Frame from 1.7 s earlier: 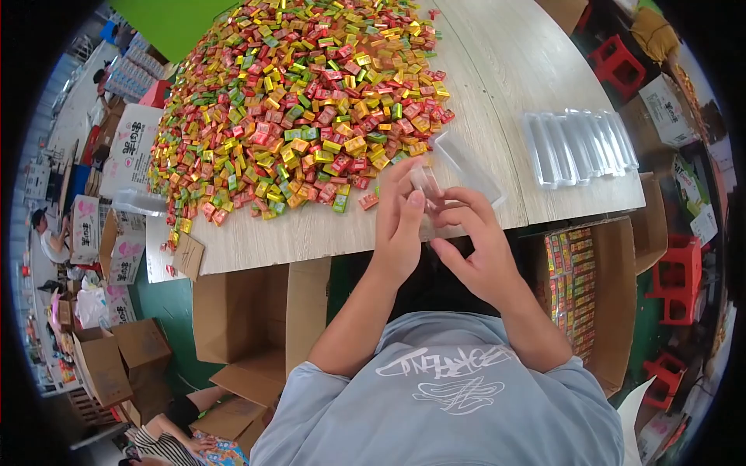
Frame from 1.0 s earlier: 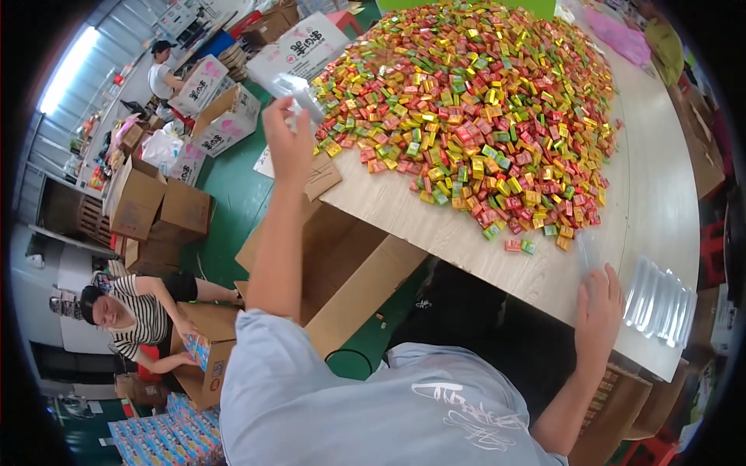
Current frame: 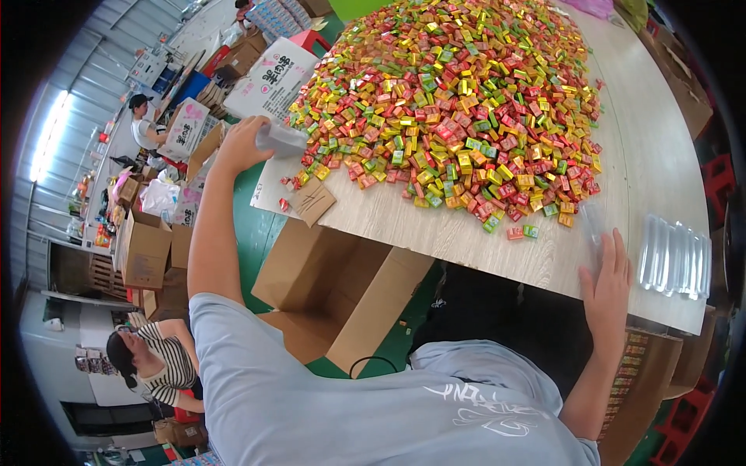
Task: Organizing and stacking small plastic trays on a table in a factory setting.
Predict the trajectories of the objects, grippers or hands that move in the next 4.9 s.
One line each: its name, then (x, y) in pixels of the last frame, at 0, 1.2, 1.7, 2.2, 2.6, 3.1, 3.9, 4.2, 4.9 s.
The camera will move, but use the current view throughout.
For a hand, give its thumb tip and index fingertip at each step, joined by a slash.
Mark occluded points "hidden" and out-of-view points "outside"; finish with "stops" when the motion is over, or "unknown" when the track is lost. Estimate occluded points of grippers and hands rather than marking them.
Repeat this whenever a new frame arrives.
thick stack of nested clear plastic trays: (282, 140) (516, 380) (533, 368) (501, 322) (497, 314) (500, 322) (489, 315) (486, 314) (492, 315)
single clear plastic tray: hidden hidden hidden hidden hidden hidden (605, 301) (601, 249) hidden
left hand: (268, 151)/(267, 123) (520, 386)/(535, 338) (510, 392)/(515, 331) (472, 307)/(476, 289) (469, 298)/(476, 282) (479, 311)/(478, 283) (462, 299)/(468, 276) stops
right hand: (589, 268)/(607, 236) (544, 360)/(548, 336) (574, 366)/(568, 367) (548, 351)/(541, 346) (544, 340)/(535, 337) (539, 343)/(537, 346) (604, 310)/(603, 299) (600, 250)/(609, 244) (559, 309)/(578, 274)

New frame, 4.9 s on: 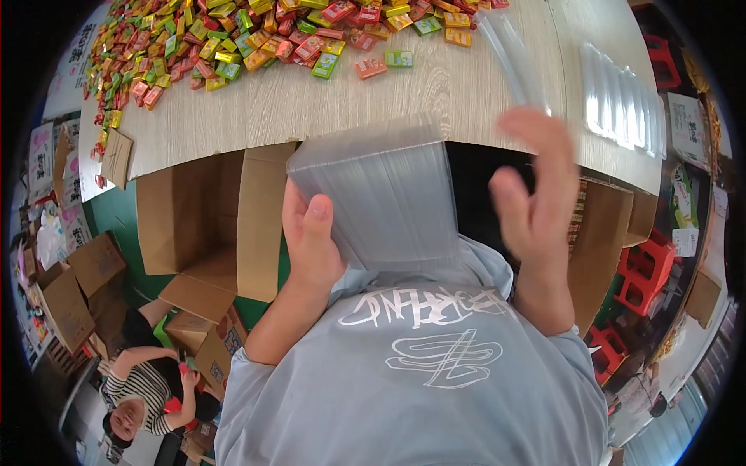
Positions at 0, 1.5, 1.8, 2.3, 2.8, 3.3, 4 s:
single clear plastic tray: hidden hidden hidden (529, 154) (513, 55) hidden hidden
right hand: (484, 173)/(506, 114) (497, 137)/(518, 89) (456, 216)/(449, 174) (535, 150)/(534, 127) (513, 66)/(524, 53) (497, 85)/(509, 42) (469, 206)/(446, 165)

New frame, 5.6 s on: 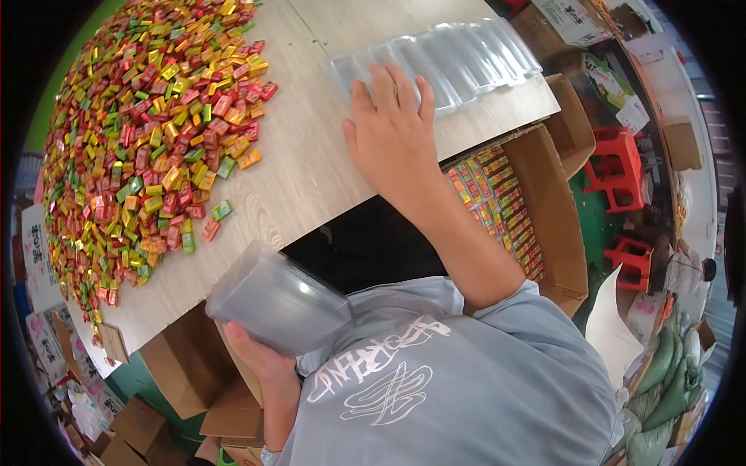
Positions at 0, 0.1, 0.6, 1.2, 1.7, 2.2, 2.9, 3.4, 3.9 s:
thick stack of nested clear plastic trays: (277, 301) (282, 297) (300, 292) (301, 292) (289, 300) (279, 300) stops
clear plastic tray pile: hidden hidden hidden hidden hidden hidden hidden (313, 282) (328, 153)
left hand: (225, 323)/(242, 281) (227, 320)/(245, 278) (246, 312)/(250, 278) (249, 315)/(251, 275) (244, 321)/(237, 278) (239, 322)/(242, 277) (236, 320)/(237, 279) unknown
right hand: (352, 123)/(365, 87) (360, 120)/(372, 85) (525, 46)/(545, 40) (433, 94)/(431, 71) (324, 295)/(312, 255) (327, 274)/(315, 248) (311, 268)/(305, 233) (325, 279)/(313, 268) (332, 155)/(340, 135)

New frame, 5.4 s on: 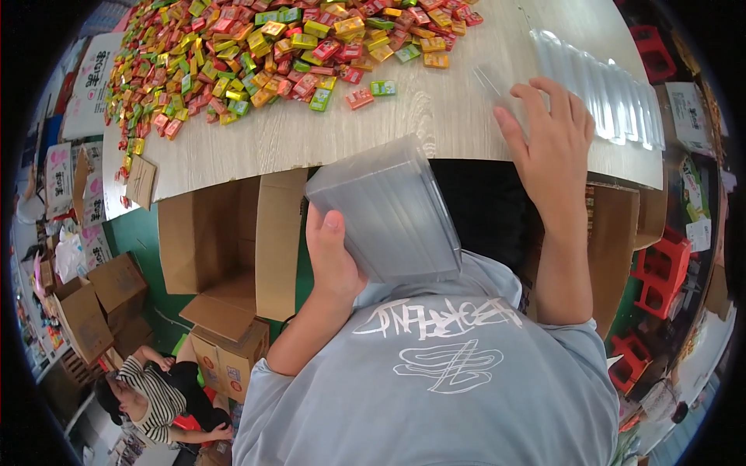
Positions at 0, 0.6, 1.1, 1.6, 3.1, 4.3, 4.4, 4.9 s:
thick stack of nested clear plastic trays: (387, 211) (399, 209) (397, 209) (386, 209) (396, 212) (373, 212) (372, 214) (381, 213)
clear plastic tray pile: (504, 103) (502, 113) (502, 113) (493, 104) (497, 117) (485, 107) (487, 109) (496, 116)
single clear plastic tray: hidden hidden (467, 197) (494, 104) hidden hidden hidden hidden
left hand: (330, 210)/(343, 174) (344, 203)/(355, 169) (347, 207)/(356, 170) (331, 208)/(344, 175) (348, 209)/(356, 170) (322, 212)/(336, 173) (321, 213)/(336, 173) (333, 210)/(344, 170)
right hand: (505, 112)/(519, 91) (472, 201)/(477, 154) (478, 202)/(465, 181) (493, 126)/(503, 96) (455, 229)/(450, 203) (493, 122)/(504, 102) (490, 127)/(502, 106) (500, 134)/(513, 132)

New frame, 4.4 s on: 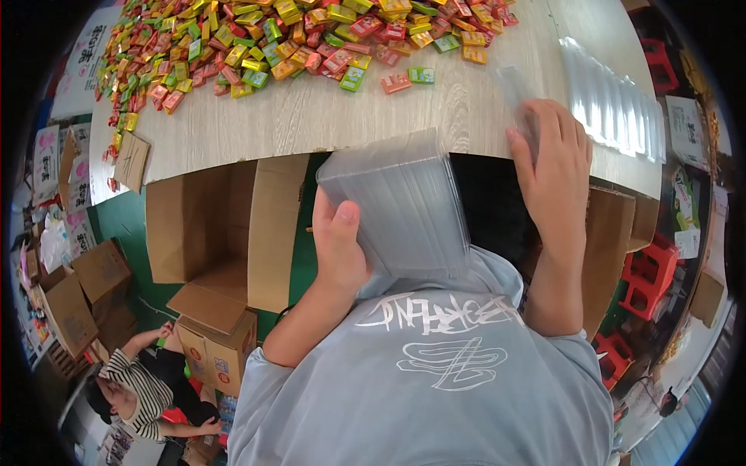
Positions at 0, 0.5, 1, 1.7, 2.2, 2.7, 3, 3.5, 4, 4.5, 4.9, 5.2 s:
thick stack of nested clear plastic trays: (396, 206) (407, 205) (416, 203) (429, 204) (428, 201) (413, 206) (408, 205) (423, 206) stops
clear plastic tray pile: (521, 111) (527, 118) (524, 125) (535, 135) (535, 135) (525, 126) (524, 119) (531, 127) stops
left hand: (347, 202)/(355, 159) (360, 199)/(364, 157) (371, 200)/(372, 157) (378, 200)/(381, 160) (378, 199)/(376, 159) (365, 200)/(372, 162) (363, 201)/(367, 158) (385, 206)/(381, 156) (390, 210)/(383, 161) (393, 212)/(375, 163) (389, 208)/(375, 162) (392, 205)/(383, 161)
right hand: (520, 127)/(531, 109) (527, 136)/(540, 135) (524, 140)/(536, 131) (492, 251)/(487, 207) (489, 234)/(486, 205) (530, 163)/(535, 134) (528, 147)/(533, 125) (473, 245)/(475, 200) (494, 231)/(484, 207) (488, 211)/(480, 204) (497, 205)/(482, 202) (492, 223)/(483, 217)

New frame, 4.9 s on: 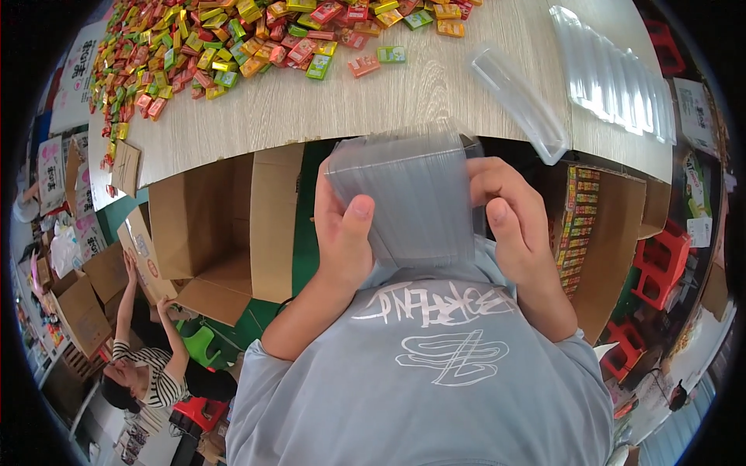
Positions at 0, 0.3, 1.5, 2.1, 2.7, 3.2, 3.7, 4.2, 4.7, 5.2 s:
thick stack of nested clear plastic trays: (404, 198) (406, 197) (399, 199) (406, 200) (420, 203) (401, 201) (399, 202) (420, 202) (395, 199) (400, 203)
clear plastic tray pile: (520, 103) (520, 103) (514, 97) (500, 80) (514, 92) (505, 84) (487, 74) (506, 83) (499, 80) (488, 69)
left hand: (364, 197)/(356, 149) (366, 193)/(364, 147) (359, 192)/(360, 147) (365, 195)/(361, 148) (378, 200)/(375, 149) (357, 199)/(359, 149) (359, 191)/(360, 146) (380, 189)/(379, 144) (350, 193)/(355, 148) (356, 198)/(361, 151)
right hand: (485, 189)/(470, 187) (478, 209)/(470, 203) (533, 120)/(541, 101) (502, 124)/(502, 80) (487, 224)/(476, 184) (516, 115)/(523, 86) (488, 117)/(498, 65) (483, 211)/(476, 187) (520, 111)/(529, 85) (490, 87)/(495, 57)

